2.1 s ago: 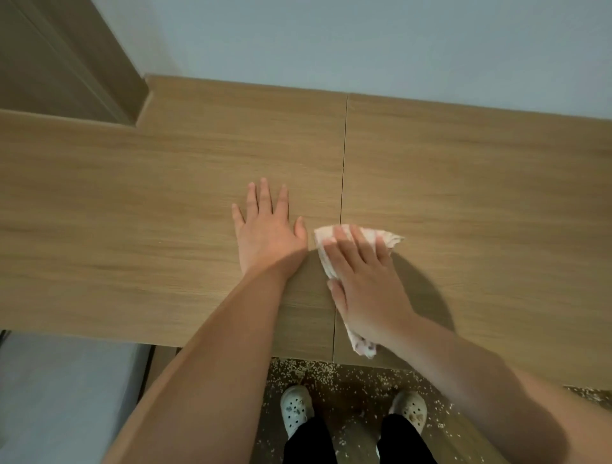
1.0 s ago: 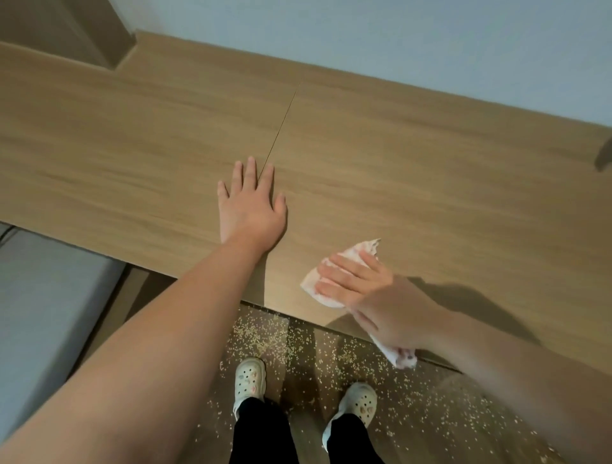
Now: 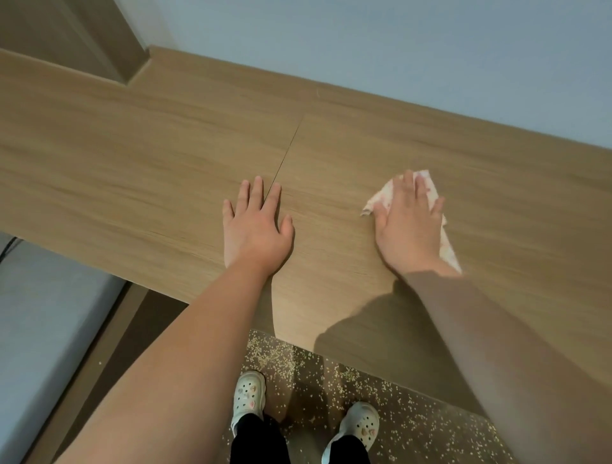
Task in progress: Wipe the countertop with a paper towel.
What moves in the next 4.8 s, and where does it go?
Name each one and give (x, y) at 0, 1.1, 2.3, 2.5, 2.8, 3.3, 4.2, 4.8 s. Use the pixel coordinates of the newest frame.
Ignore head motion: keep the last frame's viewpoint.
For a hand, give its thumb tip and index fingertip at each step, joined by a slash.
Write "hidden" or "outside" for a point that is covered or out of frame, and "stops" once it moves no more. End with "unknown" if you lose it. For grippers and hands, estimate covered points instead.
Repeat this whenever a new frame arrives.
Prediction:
white patterned paper towel: (416, 215) (387, 256) (460, 237) (374, 308) (434, 229) (430, 214) (417, 163) (368, 127)
left hand: (285, 211)/(273, 179) (285, 210)/(273, 178) (281, 212)/(273, 180) (282, 210)/(273, 178) (282, 210)/(272, 178) (283, 211)/(272, 178) (305, 151)/(293, 121) (305, 152)/(292, 123)
right hand: (377, 202)/(398, 174) (342, 257)/(331, 218) (424, 222)/(431, 190) (338, 320)/(322, 272) (395, 218)/(398, 185) (392, 196)/(405, 170) (378, 155)/(386, 138) (337, 121)/(336, 97)

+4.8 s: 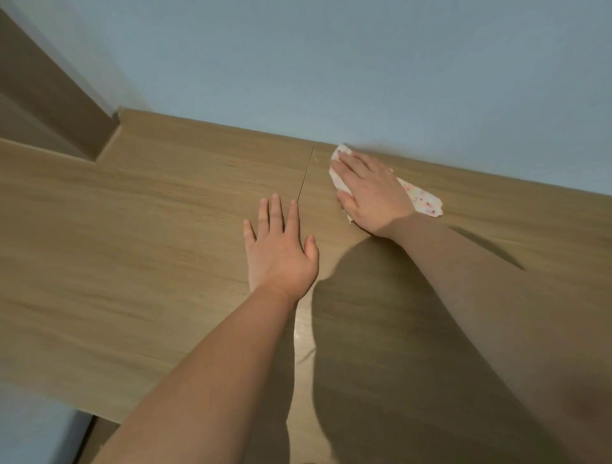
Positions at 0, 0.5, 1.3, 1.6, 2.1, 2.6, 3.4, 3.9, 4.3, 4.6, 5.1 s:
white patterned paper towel: (375, 190) (388, 281) (483, 245) (391, 354) (501, 347) (584, 405) outside outside outside (504, 373) (469, 337)
left hand: (308, 232)/(289, 196) (307, 232)/(289, 196) (307, 231)/(289, 196) (308, 233)/(291, 197) (333, 319)/(314, 276) (389, 358)/(352, 311) (391, 360)/(363, 311) (391, 362)/(364, 311) (389, 360)/(362, 311) (389, 360)/(363, 311) (387, 349)/(362, 306)
right hand: (340, 189)/(336, 159) (351, 285)/(342, 245) (445, 224)/(452, 190) (361, 377)/(330, 342) (466, 339)/(448, 293) (532, 386)/(526, 332) outside outside/(467, 462) outside/(464, 407) (460, 349)/(475, 305) (428, 341)/(409, 294)

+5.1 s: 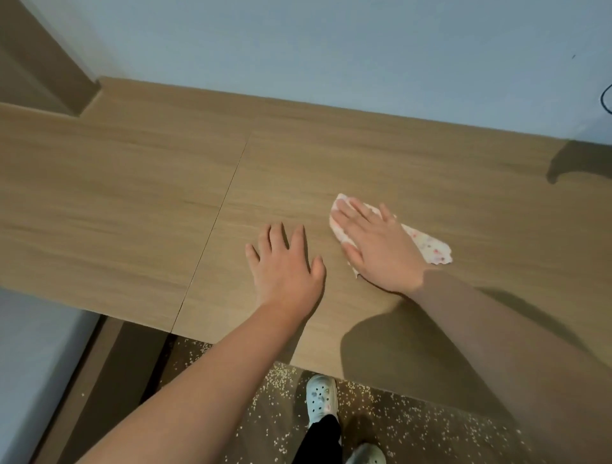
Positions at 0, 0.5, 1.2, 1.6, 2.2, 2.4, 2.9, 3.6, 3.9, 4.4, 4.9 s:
white patterned paper towel: (381, 237) (438, 184) (394, 145) (451, 165) (481, 171) (417, 165) (432, 173) (508, 226) (548, 228) (570, 237) outside
left hand: (314, 251)/(296, 220) (325, 202)/(308, 173) (341, 164)/(326, 136) (343, 164)/(326, 136) (342, 164)/(325, 137) (341, 165)/(325, 137) (341, 165)/(325, 137) (411, 206)/(403, 177) (451, 236)/(442, 201) (445, 235)/(437, 201) (443, 234)/(436, 202)
right hand: (346, 240)/(335, 209) (408, 175)/(410, 146) (365, 144)/(354, 122) (420, 150)/(426, 125) (456, 154)/(483, 138) (387, 158)/(384, 132) (403, 169)/(398, 141) (472, 209)/(477, 180) (510, 220)/(504, 188) (534, 224)/(531, 191) (581, 284)/(592, 246)

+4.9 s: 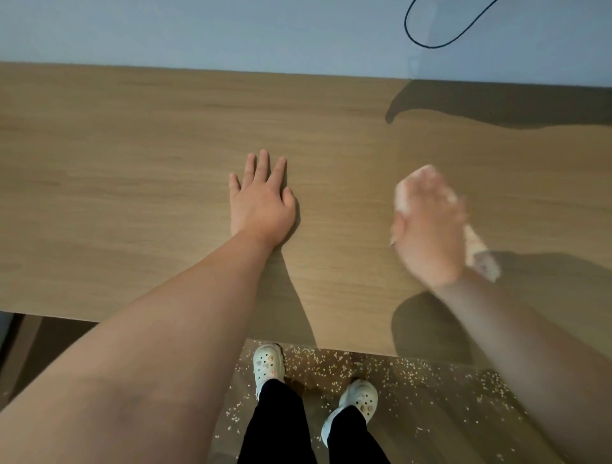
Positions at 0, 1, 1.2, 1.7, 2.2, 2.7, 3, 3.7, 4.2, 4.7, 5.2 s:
white patterned paper towel: (440, 226) (401, 224) (385, 152) (375, 125) (426, 118) (403, 171) (449, 208) (454, 227) (511, 260) (550, 251) (527, 260)
left hand: (283, 184)/(279, 153) (284, 186)/(277, 154) (284, 186)/(277, 153) (288, 187)/(278, 154) (286, 187)/(277, 155) (286, 188)/(278, 155) (293, 185)/(279, 155) (309, 186)/(293, 163) (412, 184)/(388, 153) stops
right hand: (405, 215)/(419, 179) (343, 223)/(336, 184) (359, 138)/(356, 109) (344, 111)/(357, 86) (406, 106)/(429, 91) (378, 166)/(378, 128) (427, 200)/(417, 167) (421, 221)/(411, 185) (470, 262)/(454, 224) (513, 249)/(498, 211) (493, 279)/(467, 247)

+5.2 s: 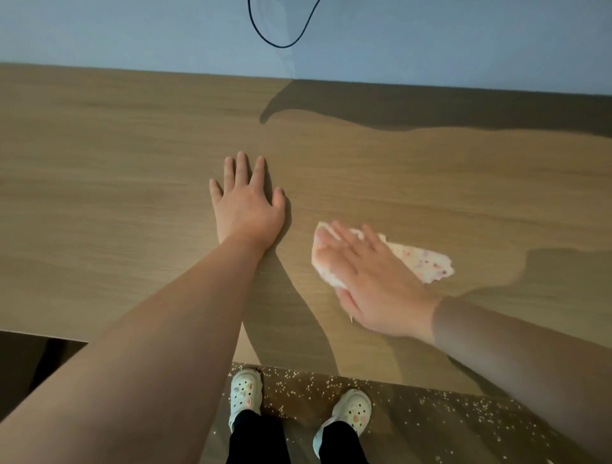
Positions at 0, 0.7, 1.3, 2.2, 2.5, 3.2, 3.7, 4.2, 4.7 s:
white patterned paper towel: (373, 263) (406, 200) (402, 187) (446, 137) (384, 225) (419, 208) (427, 244) (496, 246) (555, 266)
left hand: (277, 186)/(257, 154) (276, 185)/(256, 154) (276, 185)/(257, 153) (277, 186)/(257, 153) (277, 186)/(257, 153) (277, 187)/(257, 155) (276, 187)/(257, 154) (360, 218)/(345, 181) (399, 240)/(383, 201)
right hand: (338, 282)/(321, 249) (366, 193)/(371, 158) (368, 179)/(364, 163) (414, 121)/(430, 102) (347, 239)/(333, 205) (383, 190)/(399, 162) (388, 227)/(406, 196) (455, 229)/(465, 196) (510, 245)/(516, 209)

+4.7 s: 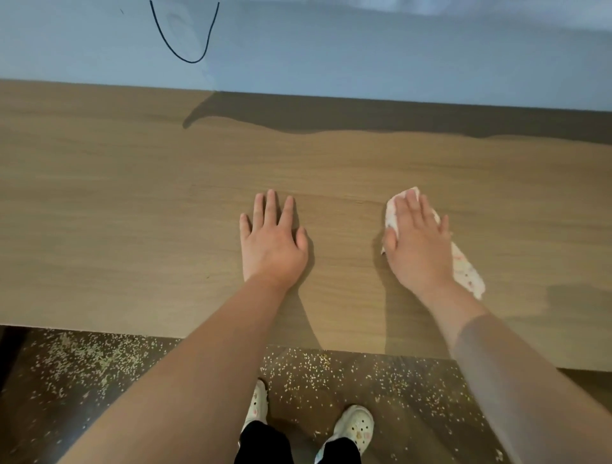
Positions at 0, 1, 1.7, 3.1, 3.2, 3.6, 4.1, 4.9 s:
white patterned paper towel: (427, 242) (438, 251) (377, 230) (405, 210) (419, 189) (393, 205) (390, 218) (368, 166)
left hand: (298, 224)/(286, 192) (297, 224)/(285, 192) (296, 224)/(283, 193) (298, 225)/(285, 192) (298, 225)/(285, 192) (298, 224)/(285, 193) (298, 226)/(285, 192) (274, 171)/(260, 145)
right hand: (389, 225)/(399, 197) (400, 242)/(398, 210) (344, 229)/(324, 211) (362, 188)/(371, 154) (375, 165)/(389, 135) (350, 187)/(349, 158) (361, 194)/(360, 164) (350, 167)/(373, 145)

